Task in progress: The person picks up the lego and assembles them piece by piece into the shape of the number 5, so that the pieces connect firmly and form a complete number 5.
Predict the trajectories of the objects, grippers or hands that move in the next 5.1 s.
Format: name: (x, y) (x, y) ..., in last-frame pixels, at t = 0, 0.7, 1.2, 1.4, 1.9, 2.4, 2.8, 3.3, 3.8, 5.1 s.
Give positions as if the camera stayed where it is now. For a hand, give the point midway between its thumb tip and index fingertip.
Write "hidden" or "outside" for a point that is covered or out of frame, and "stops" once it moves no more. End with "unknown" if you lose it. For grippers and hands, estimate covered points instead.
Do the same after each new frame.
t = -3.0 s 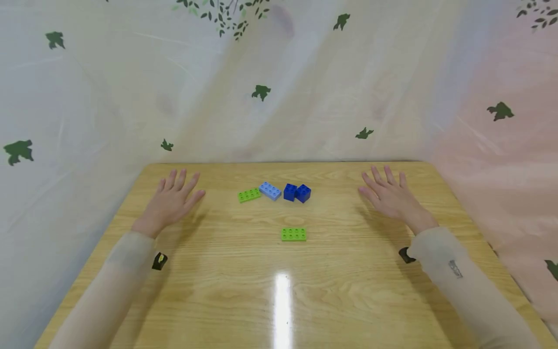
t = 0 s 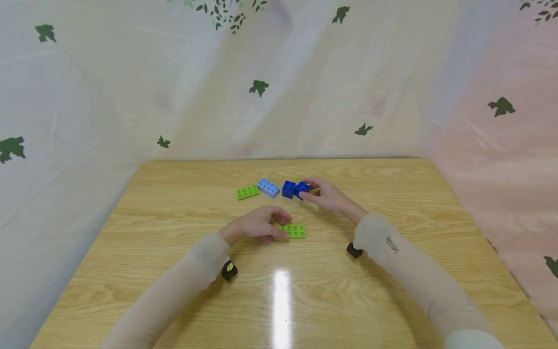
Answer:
lime green 2x4 lego plate: (293, 232) (294, 231) (291, 221) stops
dark blue square lego brick: (303, 190) (302, 191) (302, 192) (302, 192) (304, 196) (299, 203) (297, 208) stops
left hand: (291, 228) (291, 229) (289, 222) (288, 217) stops
right hand: (303, 188) (303, 187) (304, 189) (303, 190) (304, 193) (300, 201) (298, 205) stops

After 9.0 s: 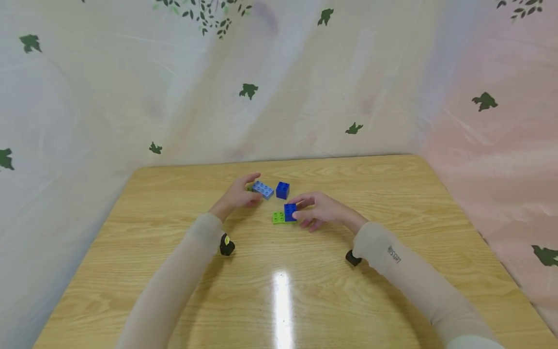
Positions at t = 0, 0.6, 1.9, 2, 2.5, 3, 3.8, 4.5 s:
light blue 2x4 lego brick: (262, 189) (267, 195) (276, 203) (275, 202) (276, 202) (275, 199) (280, 201) (281, 206)
left hand: (262, 185) (265, 191) (270, 204) (270, 204) (271, 204) (269, 201) (274, 203) (275, 208)

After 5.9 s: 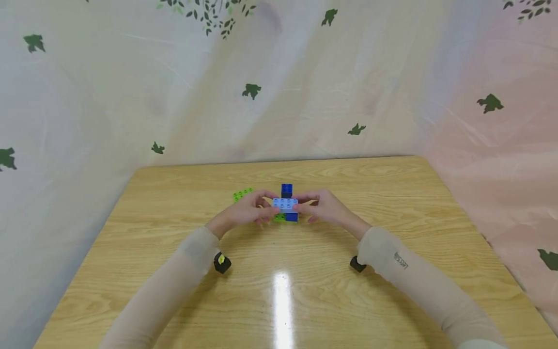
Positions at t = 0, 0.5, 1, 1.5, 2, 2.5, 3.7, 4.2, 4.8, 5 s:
left hand: (280, 205) (281, 205) (282, 205) (281, 206) (281, 207) (281, 207) (284, 186) (288, 188) stops

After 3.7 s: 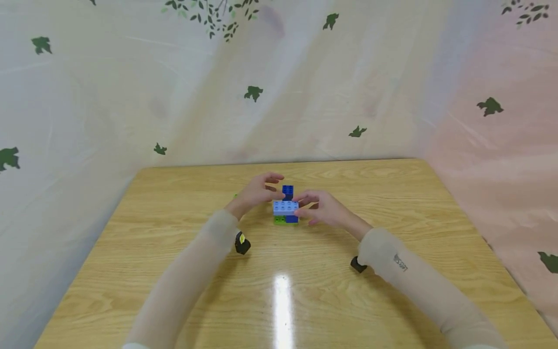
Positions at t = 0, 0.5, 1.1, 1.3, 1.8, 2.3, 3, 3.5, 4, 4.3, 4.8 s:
dark blue square lego brick: (288, 192) (288, 192) (287, 192) (287, 192) (282, 194) (272, 194) (272, 191) (277, 195) (280, 198) stops
left hand: (285, 187) (289, 190) (287, 191) (287, 191) (282, 193) (272, 192) (273, 190) (276, 194) (280, 197) stops

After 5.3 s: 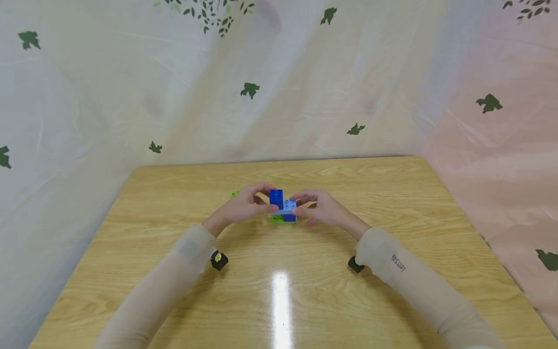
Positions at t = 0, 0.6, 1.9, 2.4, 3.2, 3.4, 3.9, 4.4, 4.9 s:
left hand: (279, 202) (282, 203) (282, 202) (281, 203) (281, 205) (281, 205) (282, 206) (279, 210) (253, 191)

